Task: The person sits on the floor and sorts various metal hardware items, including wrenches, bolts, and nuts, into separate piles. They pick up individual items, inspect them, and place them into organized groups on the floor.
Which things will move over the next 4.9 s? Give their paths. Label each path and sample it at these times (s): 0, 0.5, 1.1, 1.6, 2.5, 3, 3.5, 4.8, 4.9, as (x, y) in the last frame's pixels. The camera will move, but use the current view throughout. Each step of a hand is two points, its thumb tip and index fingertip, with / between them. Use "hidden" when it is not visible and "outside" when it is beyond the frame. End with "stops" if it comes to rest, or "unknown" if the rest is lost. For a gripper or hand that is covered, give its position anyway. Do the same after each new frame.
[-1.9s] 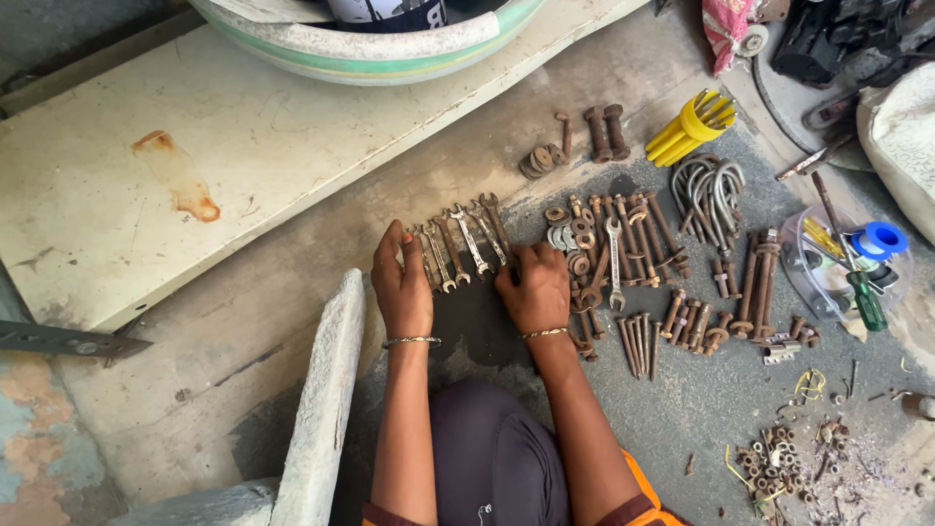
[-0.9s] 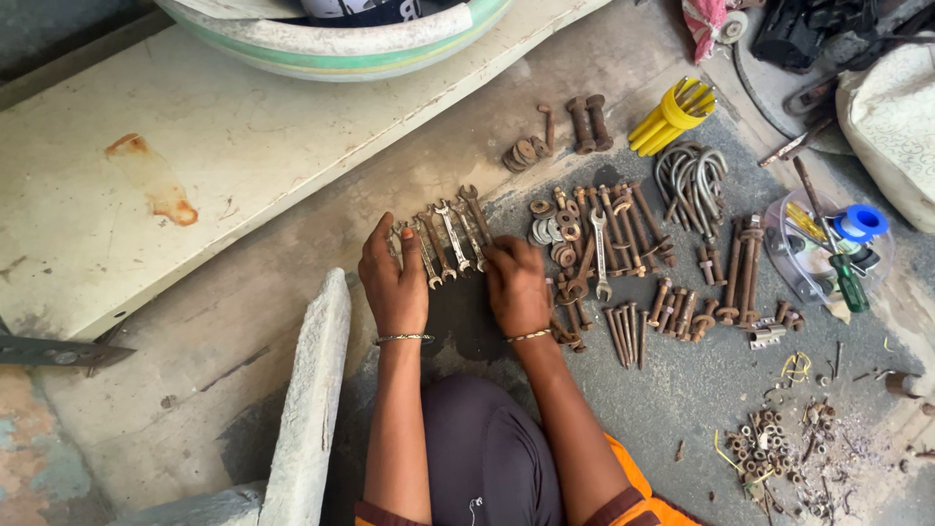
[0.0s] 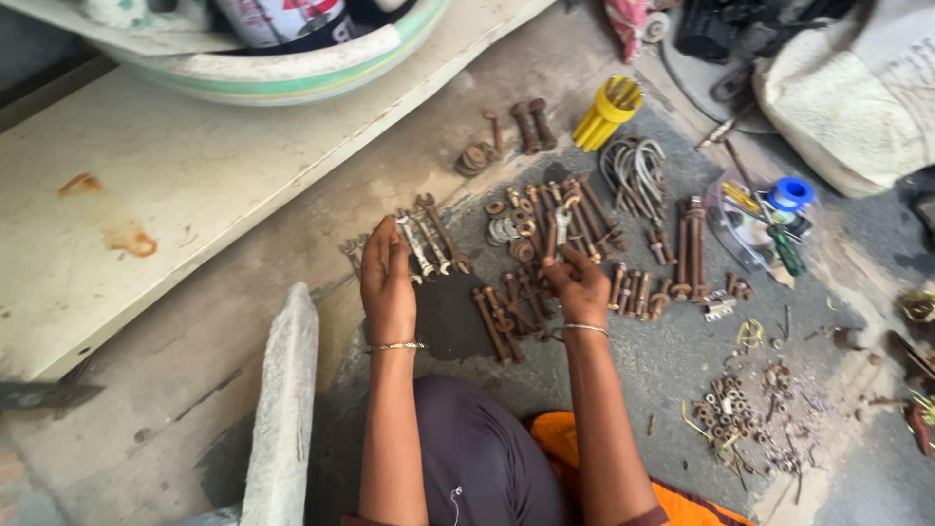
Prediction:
large rusty wrench: (551, 241) (462, 208) (460, 220) (466, 228) stops
large silver wrench: (562, 234) (562, 234) (562, 234) (567, 238) (567, 228) (473, 212) (476, 212) hidden hidden
left hand: (395, 235)/(387, 212) (382, 242)/(371, 224) (374, 236)/(363, 222) (412, 236)/(395, 215) (408, 236)/(393, 218) (404, 235)/(387, 219) (407, 235)/(389, 218) (564, 343)/(537, 287) (583, 354)/(565, 292)
right hand: (545, 261)/(558, 248) (469, 235)/(478, 221) (475, 233)/(478, 232) (564, 251)/(578, 250) (567, 249)/(576, 222) (482, 219)/(480, 204) (482, 232)/(487, 208) (683, 380)/(711, 336) (712, 407)/(742, 364)

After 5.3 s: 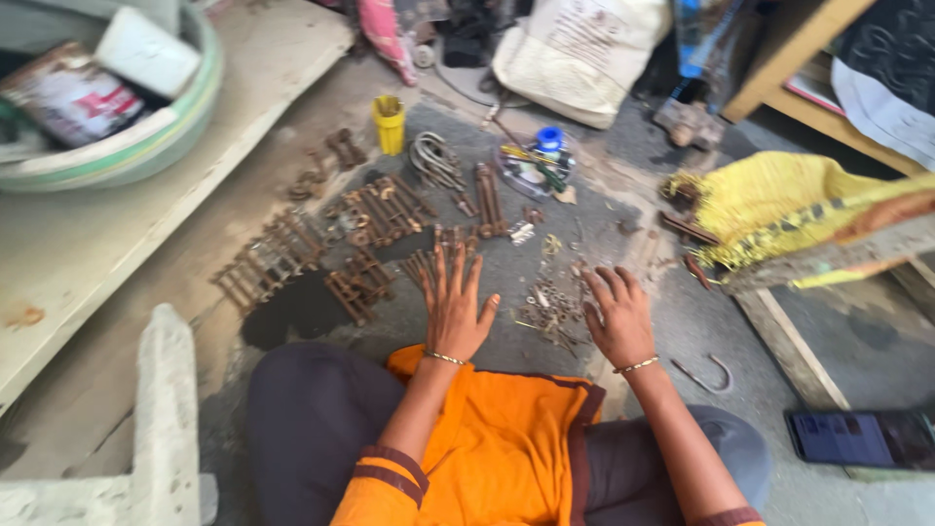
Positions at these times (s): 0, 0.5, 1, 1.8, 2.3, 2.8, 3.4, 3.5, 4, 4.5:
left hand: (496, 296)/(477, 256) (551, 311)/(548, 274) (538, 301)/(526, 272) (545, 297)/(535, 273) (545, 296)/(536, 272) (552, 302)/(546, 279) (559, 305)/(551, 280) (564, 306)/(551, 278) (597, 287)/(576, 252) (634, 272)/(629, 239)
right hand: (588, 308)/(587, 272) (608, 306)/(596, 292) (574, 288)/(567, 271) (589, 276)/(600, 280) (586, 300)/(580, 284) (587, 283)/(594, 275) (586, 282)/(595, 280) (592, 278)/(598, 276) (666, 239)/(688, 234) (659, 254)/(667, 260)

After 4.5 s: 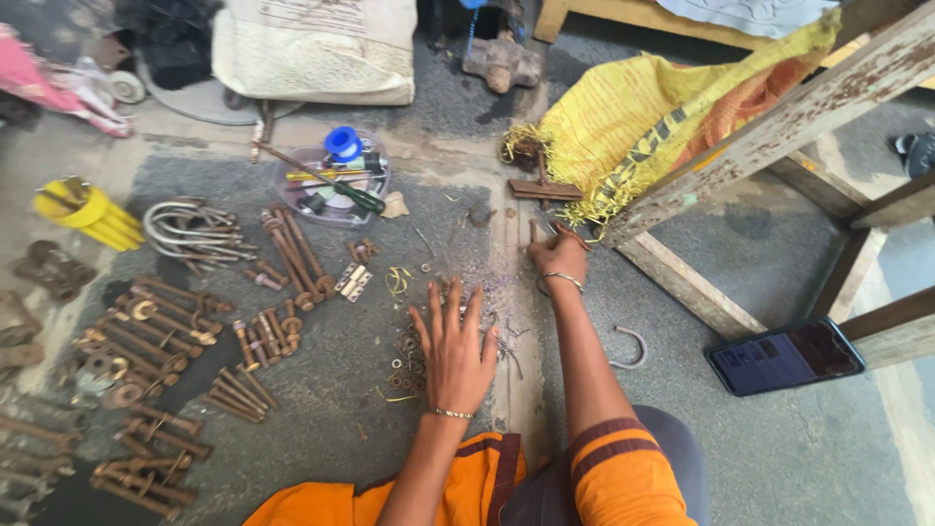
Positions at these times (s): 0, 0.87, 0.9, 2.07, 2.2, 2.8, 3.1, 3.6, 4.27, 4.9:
long rusty nail: hidden (358, 351) (350, 357) (204, 475) (191, 486) outside outside outside outside outside
left hand: (495, 329)/(476, 287) (317, 381)/(316, 335) (303, 390)/(301, 344) outside outside outside outside outside outside outside
right hand: (536, 250)/(547, 251) (367, 391)/(362, 356) (364, 399)/(360, 362) outside/(237, 509) outside outside outside outside outside outside

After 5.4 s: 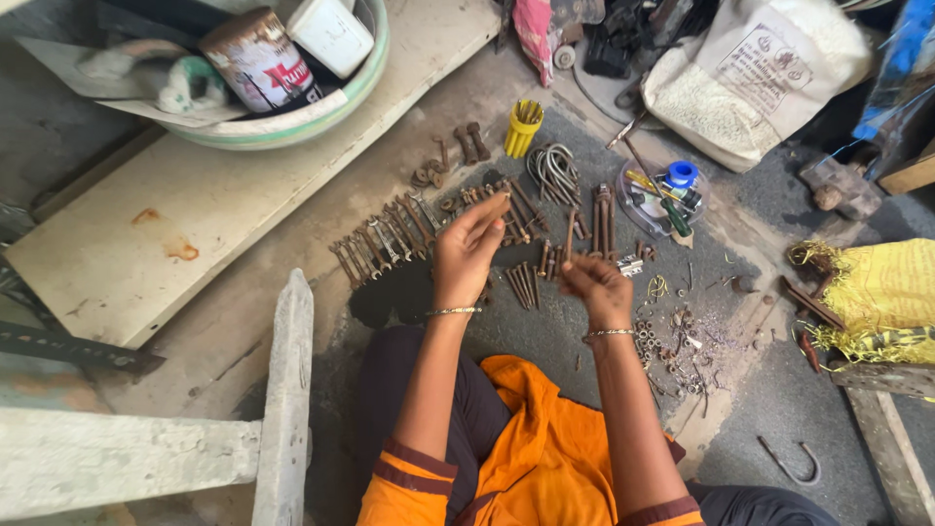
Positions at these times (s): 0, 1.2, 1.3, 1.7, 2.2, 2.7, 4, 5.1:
left hand: (502, 223)/(500, 196) (551, 293)/(556, 281) (574, 310)/(579, 298) (626, 341)/(631, 327) (634, 333)/(645, 317) (656, 376)/(665, 358) (590, 293)/(587, 272) (445, 223)/(441, 215)
right hand: (567, 270)/(569, 261) (605, 330)/(607, 326) (640, 344)/(641, 340) (701, 358)/(697, 350) (662, 373)/(674, 368) (717, 350)/(723, 350) (632, 299)/(632, 296) (530, 244)/(530, 238)

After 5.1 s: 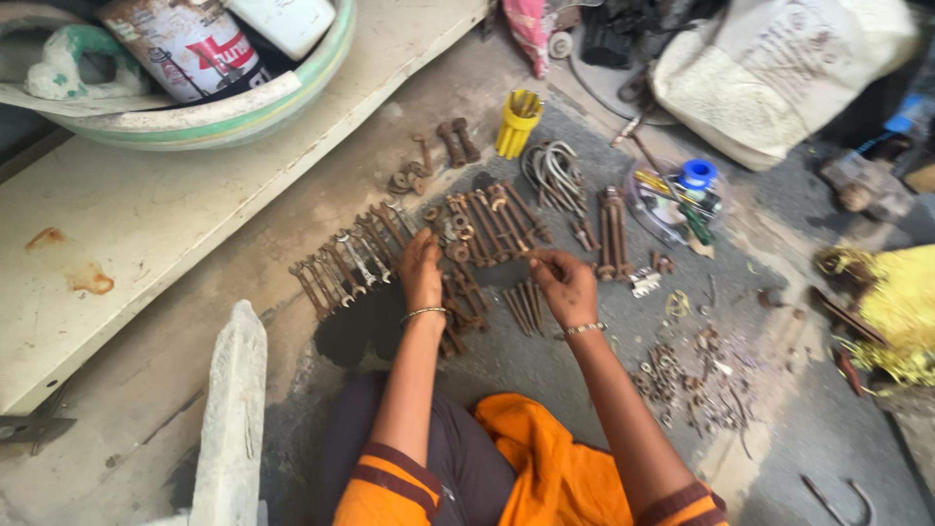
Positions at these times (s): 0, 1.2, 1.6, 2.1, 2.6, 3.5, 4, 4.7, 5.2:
handful of metal nuts: hidden hidden hidden hidden hidden hidden (726, 348) (745, 351) (709, 353)
left hand: (434, 242)/(428, 231) (648, 371)/(668, 338) (647, 368)/(664, 349) (654, 357)/(659, 356) (639, 350)/(650, 333) (664, 376)/(676, 361) (683, 390)/(689, 377) (663, 382)/(678, 372) (682, 347)/(683, 334)
right hand: (534, 264)/(532, 257) (709, 365)/(698, 330) (682, 375)/(691, 355) (718, 360)/(711, 348) (689, 380)/(685, 349) (686, 376)/(684, 361) (730, 355)/(726, 343) (811, 338)/(747, 322) (776, 335)/(713, 331)

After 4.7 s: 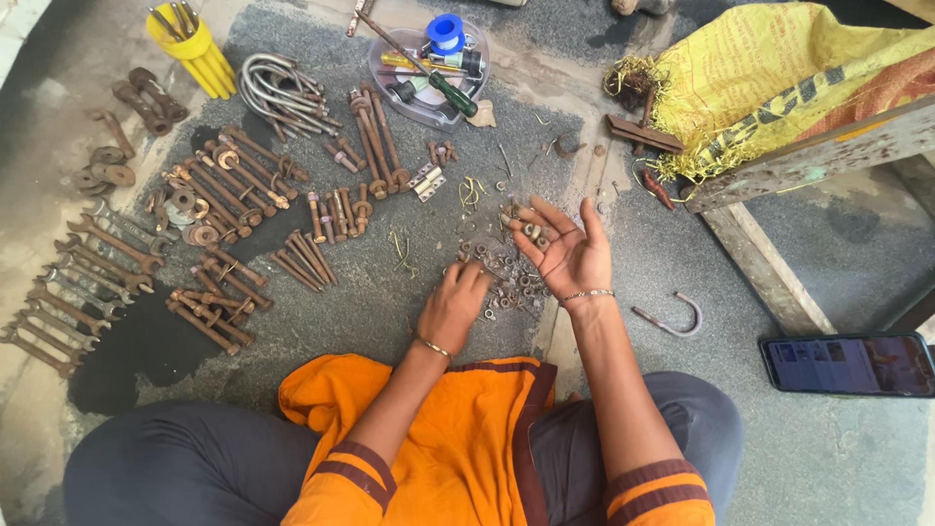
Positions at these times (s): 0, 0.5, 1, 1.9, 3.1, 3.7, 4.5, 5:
handful of metal nuts: (535, 235) (506, 247) (500, 247) (521, 259) (517, 242) (482, 253) (501, 248) (516, 250)
left hand: (474, 292)/(487, 276) (480, 251)/(482, 234) (477, 248)/(483, 235) (525, 243)/(528, 215) (463, 241)/(476, 230) (467, 228)/(481, 216) (482, 222)/(495, 193) (461, 213)/(475, 177)
right hand: (590, 201)/(532, 202) (560, 207)/(507, 221) (553, 205)/(498, 224) (534, 224)/(508, 228) (551, 211)/(512, 217) (557, 217)/(530, 201) (565, 225)/(504, 214) (570, 225)/(512, 214)

